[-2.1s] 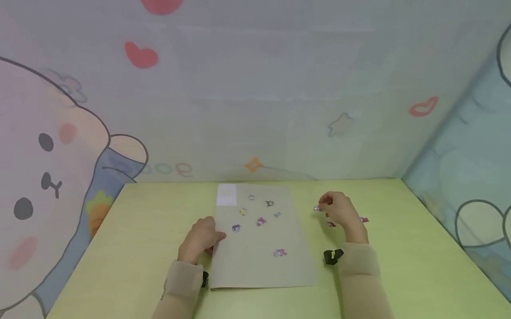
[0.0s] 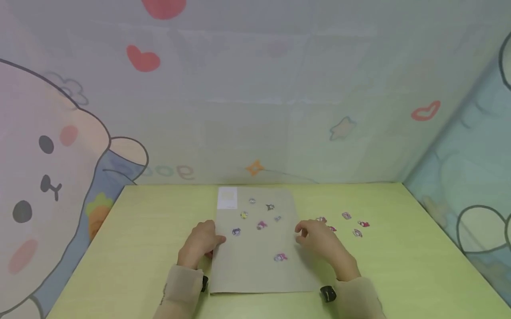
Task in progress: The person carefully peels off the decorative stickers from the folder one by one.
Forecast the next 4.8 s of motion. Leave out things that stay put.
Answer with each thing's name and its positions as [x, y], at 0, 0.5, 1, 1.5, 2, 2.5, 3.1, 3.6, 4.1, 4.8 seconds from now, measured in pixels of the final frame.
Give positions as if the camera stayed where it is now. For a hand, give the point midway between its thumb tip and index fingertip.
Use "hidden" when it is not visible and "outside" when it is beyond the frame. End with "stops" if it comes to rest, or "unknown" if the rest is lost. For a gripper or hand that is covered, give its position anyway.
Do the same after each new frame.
pink and white cartoon sticker: [280, 257] [279, 258] [279, 258] [280, 256] [311, 238] [335, 242] [338, 246] stops
right hand: [300, 230] [286, 249] [287, 248] [289, 244] [317, 230] [338, 235] [342, 238] [346, 233] [310, 223] [252, 223]

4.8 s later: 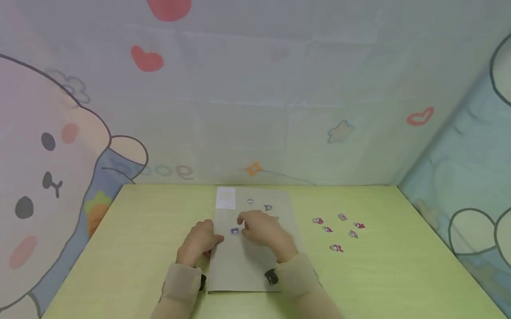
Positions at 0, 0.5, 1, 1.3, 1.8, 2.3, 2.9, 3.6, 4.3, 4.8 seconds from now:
purple cartoon sticker: [235, 231] [235, 231] [235, 231] [234, 231] [233, 232] [234, 232] [258, 217] [323, 225] [318, 237] [319, 237]
right hand: [250, 222] [251, 224] [247, 226] [247, 226] [246, 225] [247, 223] [269, 212] [326, 219] [320, 230] [316, 220]

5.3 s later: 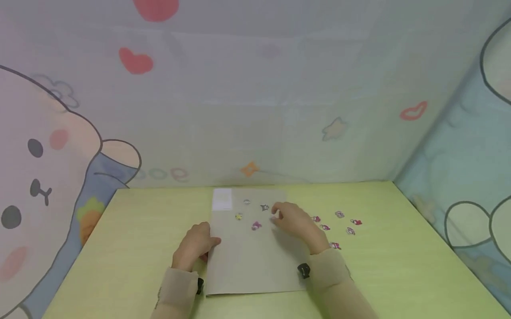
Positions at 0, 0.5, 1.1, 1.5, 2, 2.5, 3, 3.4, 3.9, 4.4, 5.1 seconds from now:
yellow cartoon sticker: [239, 216] [239, 216] [238, 216] [238, 217] [239, 215] [273, 195] [319, 206] [328, 216] stops
right hand: [280, 212] [249, 208] [247, 213] [246, 211] [246, 208] [278, 190] [321, 199] [328, 208] [331, 205] [305, 197] [264, 214]

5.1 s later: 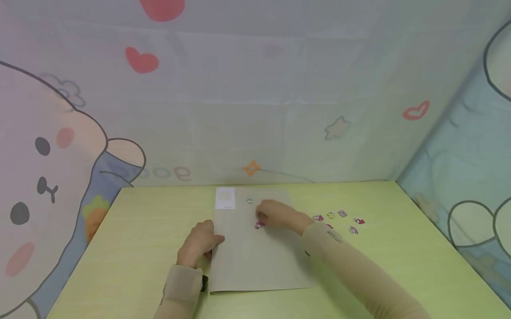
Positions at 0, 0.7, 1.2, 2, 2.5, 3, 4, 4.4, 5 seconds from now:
pink and white cartoon sticker: [259, 225] [260, 225] [259, 225] [330, 222] [346, 238] stops
right hand: [267, 213] [266, 217] [267, 216] [335, 214] [348, 230] [354, 232] [323, 207] [282, 190] [258, 193]

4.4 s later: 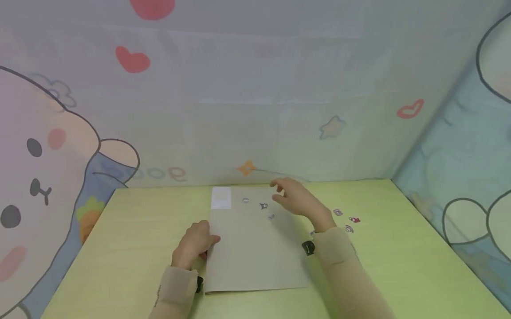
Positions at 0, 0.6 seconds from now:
right hand: [277, 189] [253, 192]

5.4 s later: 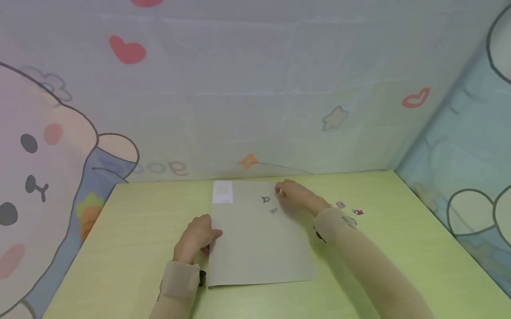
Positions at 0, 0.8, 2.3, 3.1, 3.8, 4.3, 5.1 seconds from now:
black and white cartoon sticker: [266, 199] [265, 200] [265, 198] [309, 185] [326, 195] stops
right hand: [284, 191] [273, 195] [272, 193] [314, 183] [329, 192] [329, 191] [289, 193]

